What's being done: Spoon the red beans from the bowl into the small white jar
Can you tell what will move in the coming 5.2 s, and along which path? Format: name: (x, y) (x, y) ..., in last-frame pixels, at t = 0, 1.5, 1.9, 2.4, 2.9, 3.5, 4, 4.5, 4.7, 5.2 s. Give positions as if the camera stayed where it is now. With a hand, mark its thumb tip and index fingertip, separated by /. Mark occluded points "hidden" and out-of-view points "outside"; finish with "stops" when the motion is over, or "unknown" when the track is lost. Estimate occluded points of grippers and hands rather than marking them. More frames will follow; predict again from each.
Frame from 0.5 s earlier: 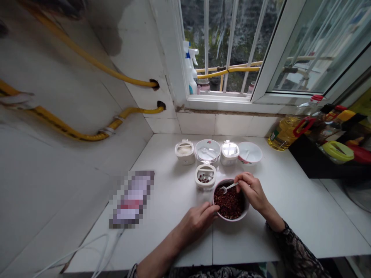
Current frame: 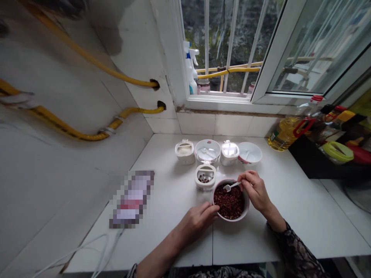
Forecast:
small white plastic spoon: (232, 186) (235, 187) (232, 188) (233, 187) (233, 187) (212, 178) (228, 189) (232, 188) (232, 188) (225, 170)
right hand: (243, 179)/(238, 184) (244, 181)/(240, 186) (243, 179)/(240, 185) (245, 179)/(243, 183) (246, 178)/(243, 181) (230, 183)/(223, 185) (238, 183)/(234, 188) (243, 179)/(240, 185) (243, 179)/(241, 183) (240, 172)/(235, 174)

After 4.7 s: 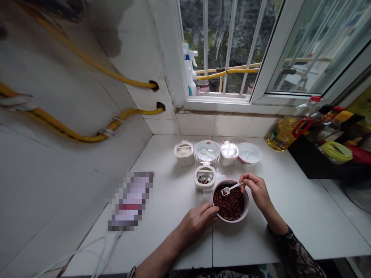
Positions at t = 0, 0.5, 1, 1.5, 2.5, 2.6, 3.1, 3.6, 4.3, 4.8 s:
small white plastic spoon: (231, 188) (224, 171) (232, 183) (227, 190) (232, 186) (232, 185) (210, 180) (227, 191) (231, 188) (215, 177)
right hand: (243, 179)/(241, 184) (239, 173)/(235, 174) (245, 179)/(239, 184) (238, 183)/(234, 189) (244, 178)/(241, 182) (244, 177)/(241, 180) (227, 186)/(219, 188) (238, 185)/(233, 190) (244, 179)/(241, 183) (230, 183)/(223, 185)

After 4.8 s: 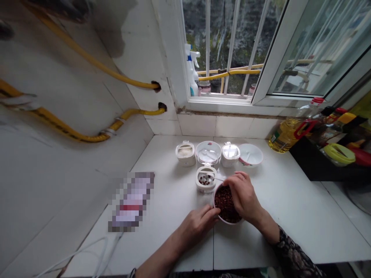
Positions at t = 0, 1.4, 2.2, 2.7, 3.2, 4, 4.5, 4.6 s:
small white plastic spoon: (217, 178) (233, 190) (214, 180) (231, 190) (233, 189) (228, 191) (232, 190) (233, 189)
right hand: (232, 185)/(225, 186) (245, 182)/(242, 187) (230, 184)/(223, 186) (241, 186)/(236, 191) (245, 180)/(242, 186) (240, 185)/(235, 190) (245, 182)/(242, 186) (245, 181)/(242, 184)

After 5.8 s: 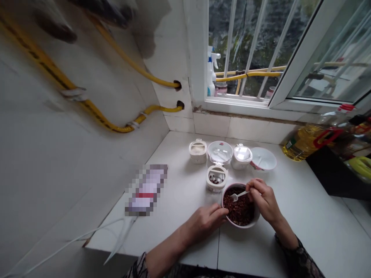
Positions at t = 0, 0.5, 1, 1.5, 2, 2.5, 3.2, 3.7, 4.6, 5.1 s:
small white plastic spoon: (240, 195) (243, 193) (242, 193) (237, 175) (243, 186) (240, 192) (243, 192) (235, 176) (241, 193) (243, 192)
right hand: (251, 188)/(248, 195) (255, 185)/(252, 191) (255, 185)/(252, 191) (253, 177)/(249, 178) (258, 185)/(252, 189) (253, 185)/(249, 191) (255, 185)/(253, 190) (249, 183)/(243, 182) (255, 186)/(251, 192) (257, 185)/(254, 189)

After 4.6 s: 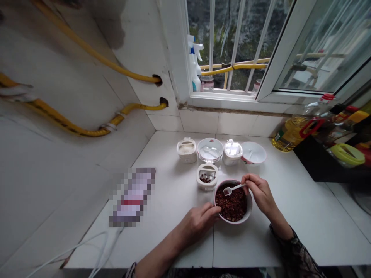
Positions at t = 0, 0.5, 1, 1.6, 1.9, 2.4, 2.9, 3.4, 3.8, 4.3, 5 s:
small white plastic spoon: (233, 188) (235, 188) (235, 187) (228, 173) (217, 176) (229, 191) (233, 189) (231, 177) (223, 175) (230, 190) (235, 189)
right hand: (246, 181)/(243, 186) (248, 179)/(246, 184) (248, 179)/(245, 185) (242, 175)/(237, 175) (235, 183)/(226, 181) (239, 184)/(235, 191) (245, 180)/(242, 186) (245, 174)/(241, 176) (240, 182)/(230, 180) (240, 183)/(235, 189) (245, 178)/(242, 182)

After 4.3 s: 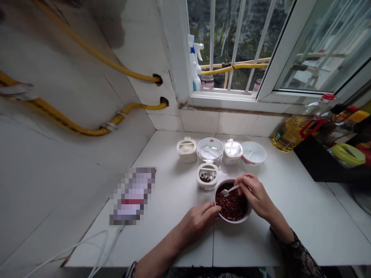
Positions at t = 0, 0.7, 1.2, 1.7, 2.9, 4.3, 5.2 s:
small white plastic spoon: (230, 190) (234, 188) (214, 175) (230, 190) (219, 174) (233, 190) (233, 190)
right hand: (239, 182)/(235, 189) (245, 177)/(242, 181) (233, 180)/(222, 179) (241, 183)/(235, 188) (235, 179)/(227, 179) (243, 181)/(239, 186) (244, 178)/(241, 182)

